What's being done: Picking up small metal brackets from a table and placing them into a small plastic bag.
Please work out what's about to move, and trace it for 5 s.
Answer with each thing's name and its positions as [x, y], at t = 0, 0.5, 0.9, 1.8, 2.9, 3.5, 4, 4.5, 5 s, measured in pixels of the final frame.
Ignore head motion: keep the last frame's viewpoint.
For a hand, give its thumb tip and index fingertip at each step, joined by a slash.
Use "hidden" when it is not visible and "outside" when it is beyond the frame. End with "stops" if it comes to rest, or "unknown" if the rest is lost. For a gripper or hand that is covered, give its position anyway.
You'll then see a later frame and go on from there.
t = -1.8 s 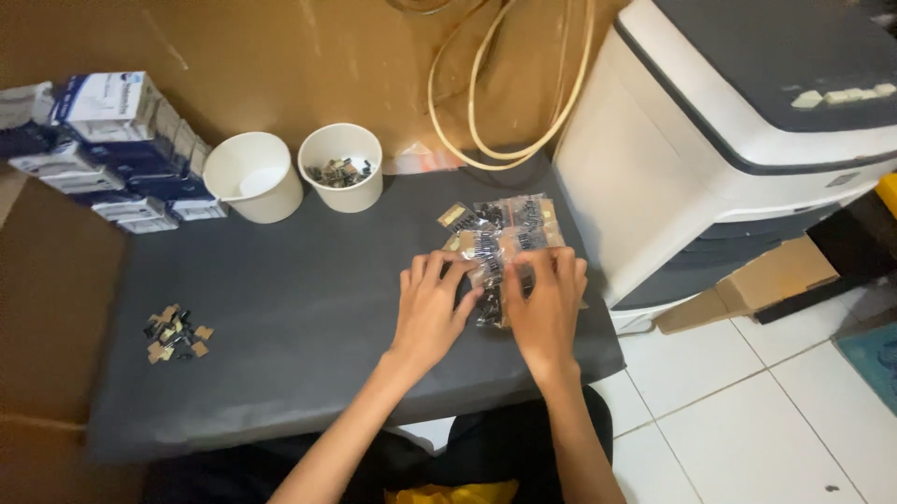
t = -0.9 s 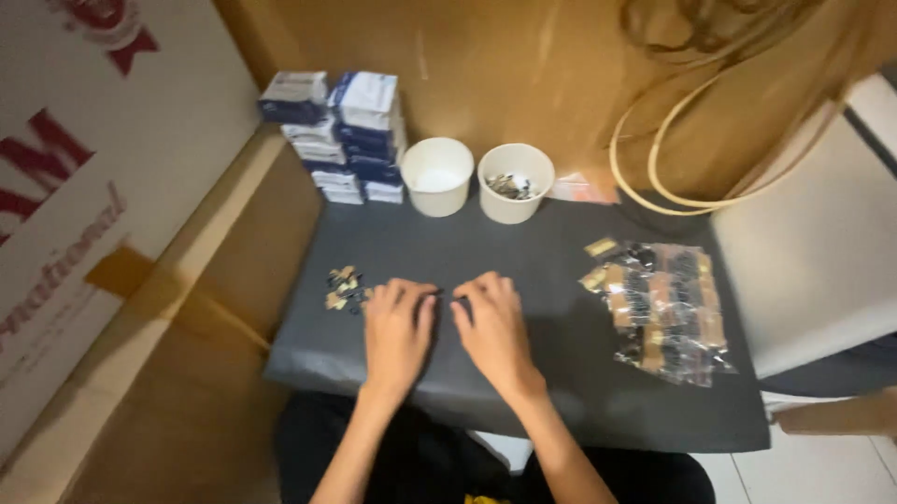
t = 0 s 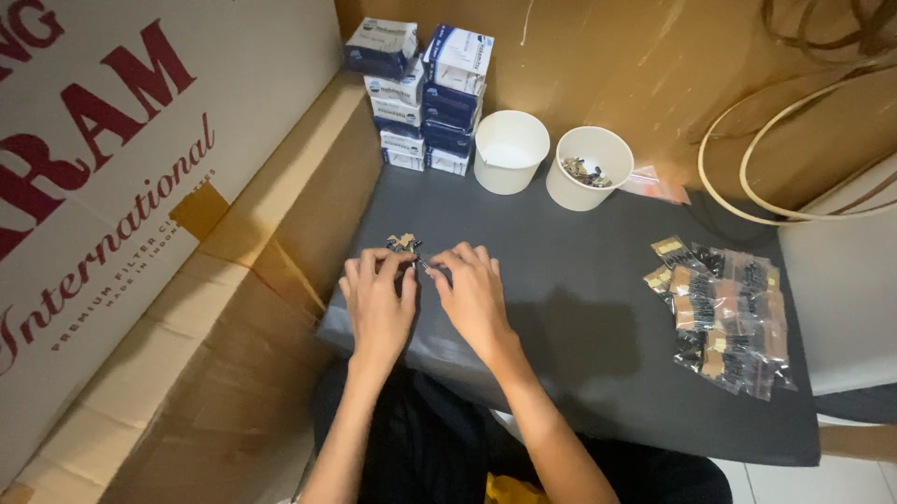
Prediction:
small black part with tan tab: [426, 265] [454, 268] [545, 295] [550, 289] [550, 289] [550, 289] [550, 289] hidden hidden
small black part with cream tab: hidden [433, 263] [533, 288] [557, 293] stops
small black part with tan tab: hidden hidden hidden hidden hidden [415, 266] [420, 273] [477, 267] [564, 285]
small black part with cream tab: hidden hidden hidden hidden hidden [396, 275] [406, 283] [448, 293] [545, 289]
left hand: [408, 273]/[411, 264] [432, 275]/[435, 270] [532, 298]/[530, 283] [542, 304]/[537, 296] [405, 297]/[399, 278] [406, 297]/[405, 292] [398, 298]/[401, 296] [440, 309]/[440, 302] [541, 299]/[536, 293]
right hand: [433, 273]/[433, 265] [466, 284]/[464, 274] [554, 308]/[558, 300] [558, 312]/[561, 298] [412, 282]/[411, 258] [419, 274]/[426, 270] [427, 282]/[431, 277] [484, 279]/[488, 280] [567, 301]/[573, 299]

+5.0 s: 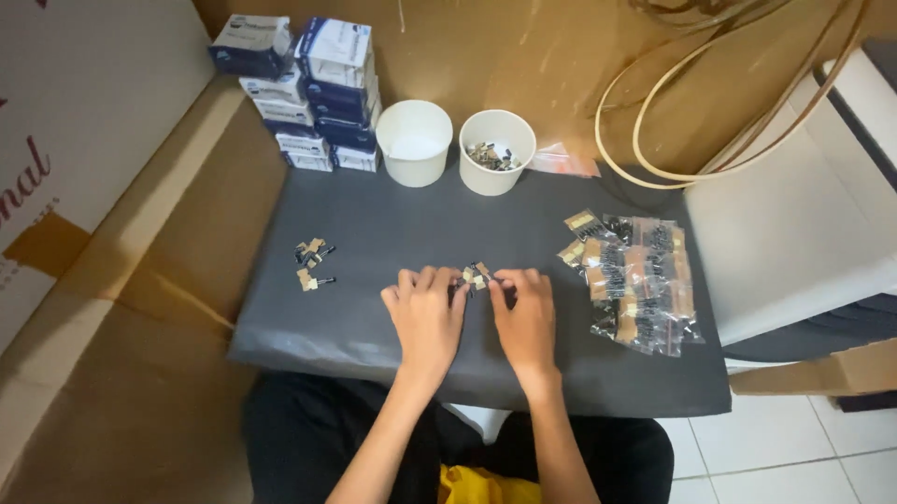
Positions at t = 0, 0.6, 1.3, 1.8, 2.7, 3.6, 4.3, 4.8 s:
small black part with cream tab: [314, 283] [314, 283] [314, 283] [314, 283] [311, 287] [466, 275] [450, 279] [450, 276]
small black part with tan tab: hidden hidden hidden hidden [334, 252] [492, 272] [484, 276] hidden
left hand: [464, 287]/[457, 282] [461, 293]/[455, 272] [455, 287]/[458, 282] [418, 281]/[426, 279] [323, 283]/[321, 282] [472, 278]/[469, 277] [439, 274]/[453, 274] [430, 275]/[436, 274]
right hand: [491, 285]/[496, 282] [495, 295]/[488, 289] [490, 294]/[483, 291] [470, 293]/[460, 288] [350, 258]/[348, 251] [501, 277]/[504, 273] [491, 292]/[493, 284] [466, 282]/[465, 273]

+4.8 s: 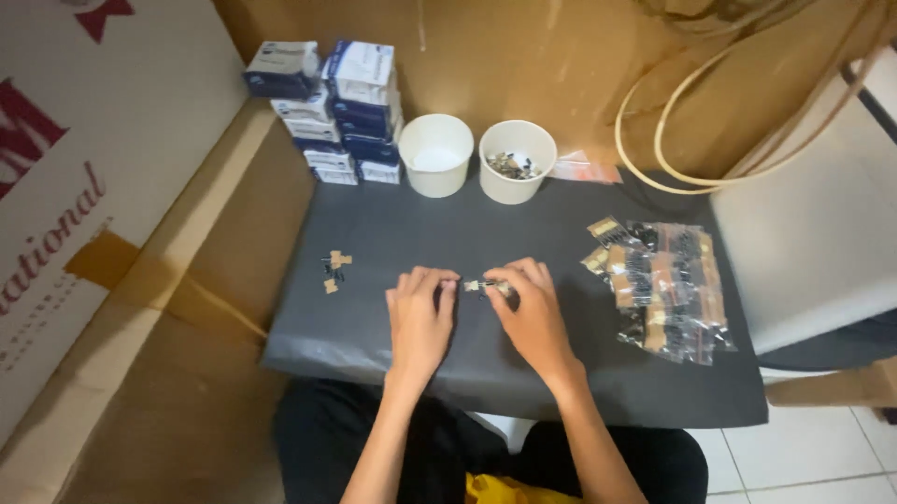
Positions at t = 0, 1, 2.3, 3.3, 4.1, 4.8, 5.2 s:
small black part with tan tab: hidden [348, 266] [525, 262] hidden [525, 272] stops
small black part with cream tab: [331, 284] [326, 280] [468, 286] [472, 284] hidden hidden hidden
pair of small black parts with tan tabs: [339, 259] [339, 259] [339, 259] [339, 259] [339, 259] [321, 270] [424, 270]
left hand: [452, 284]/[458, 283] [331, 289]/[320, 283] [464, 286]/[461, 287] [465, 290]/[463, 288] [436, 282]/[435, 276] [315, 281]/[309, 280] [411, 276]/[408, 281]
right hand: [488, 291]/[487, 282] [353, 268]/[354, 267] [536, 274]/[535, 269] [489, 280]/[495, 278] [440, 275]/[439, 270] [336, 277]/[339, 272] [437, 281]/[435, 278]

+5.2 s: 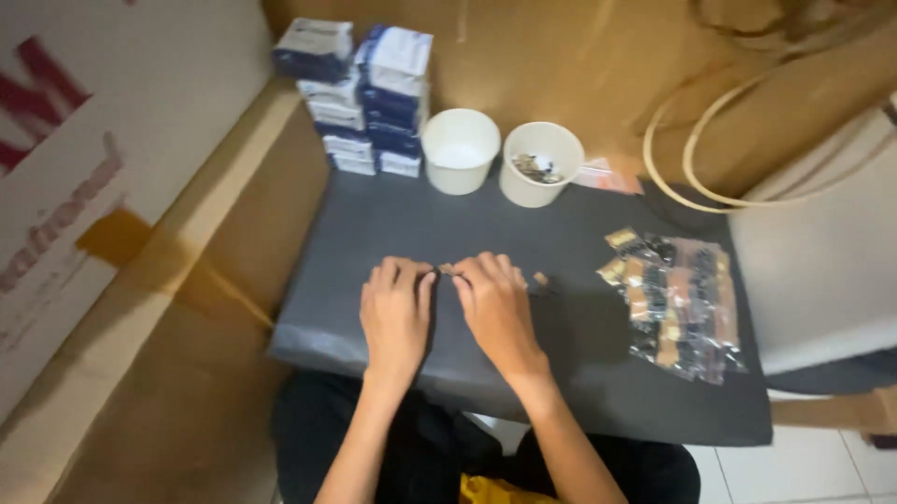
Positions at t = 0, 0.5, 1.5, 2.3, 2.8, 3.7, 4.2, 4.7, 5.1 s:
small clear zip bag: hidden hidden [591, 175] [539, 227] [521, 242] [513, 216] [511, 239] [533, 212] [530, 218]
pair of small black parts with tan tabs: [444, 269] [529, 276] hidden hidden hidden hidden hidden hidden hidden
left hand: [431, 275]/[428, 279] [514, 276]/[505, 274] [575, 255]/[575, 237] [499, 205]/[521, 203] [519, 235]/[533, 223] [531, 240]/[524, 198] [535, 247]/[539, 213] [506, 205]/[505, 207] [532, 228]/[519, 193]
right hand: [456, 282]/[455, 278] [536, 282]/[541, 281] [575, 186]/[569, 190] [559, 205]/[550, 212] [529, 230]/[521, 233] [541, 227]/[531, 207] [530, 237]/[507, 231] [547, 220]/[530, 216] [556, 221]/[532, 222]

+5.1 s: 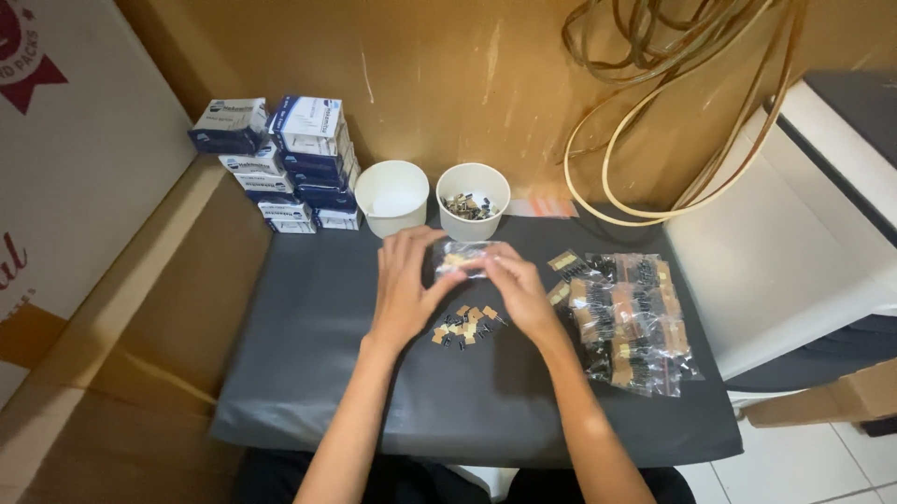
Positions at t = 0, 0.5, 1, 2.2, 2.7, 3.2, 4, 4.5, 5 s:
small clear zip bag: [462, 259] [458, 272] [445, 262] [453, 268] [457, 267] [447, 259] [448, 258] [453, 265] [459, 273]
small black part with tan tab: [492, 314] [492, 314] [492, 314] [474, 263] [466, 264] hidden hidden hidden hidden
small black part with tan tab: hidden hidden [471, 316] [471, 316] [471, 316] [471, 316] [483, 262] [474, 260] [464, 268]
left hand: [464, 269]/[447, 236] [477, 291]/[468, 256] [464, 275]/[448, 247] [471, 284]/[461, 246] [471, 285]/[463, 243] [462, 272]/[446, 233] [461, 272]/[447, 234] [469, 280]/[459, 244] [477, 284]/[468, 250]
right hand: [488, 258]/[467, 261] [464, 270]/[448, 287] [498, 253]/[482, 248] [481, 262]/[489, 258] [477, 266]/[473, 259] [485, 312]/[487, 309] [495, 272]/[496, 263] [493, 268]/[492, 257] [478, 272]/[468, 269]

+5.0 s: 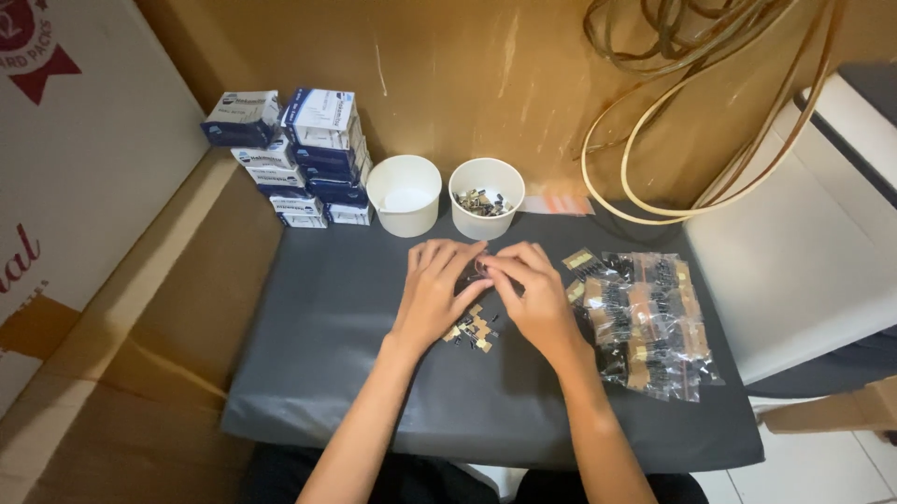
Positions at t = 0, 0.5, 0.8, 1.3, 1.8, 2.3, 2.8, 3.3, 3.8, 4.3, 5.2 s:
small clear zip bag: [474, 270] [472, 266] [474, 267] [456, 254] [457, 254] [463, 259] [471, 272] [467, 267] [466, 275] [472, 271] [512, 272]
small black part with tan tab: [484, 330] [484, 330] [484, 330] [484, 330] [482, 320] [494, 252] [480, 266] hidden hidden hidden hidden
left hand: [493, 282]/[484, 247] [488, 277]/[479, 243] [484, 278]/[481, 246] [472, 264]/[455, 226] [473, 266]/[458, 231] [479, 274]/[463, 235] [492, 287]/[481, 248] [485, 278]/[473, 240] [484, 280]/[480, 245] [486, 280]/[482, 241] [465, 260]/[464, 241]
right hand: [494, 270]/[483, 266] [490, 275]/[476, 273] [474, 281]/[464, 277] [494, 297]/[484, 289] [497, 317]/[490, 312] [513, 257]/[511, 246] [491, 270]/[487, 267] [484, 275]/[478, 274] [470, 283]/[464, 278] [480, 271]/[468, 290] [519, 267]/[514, 258]

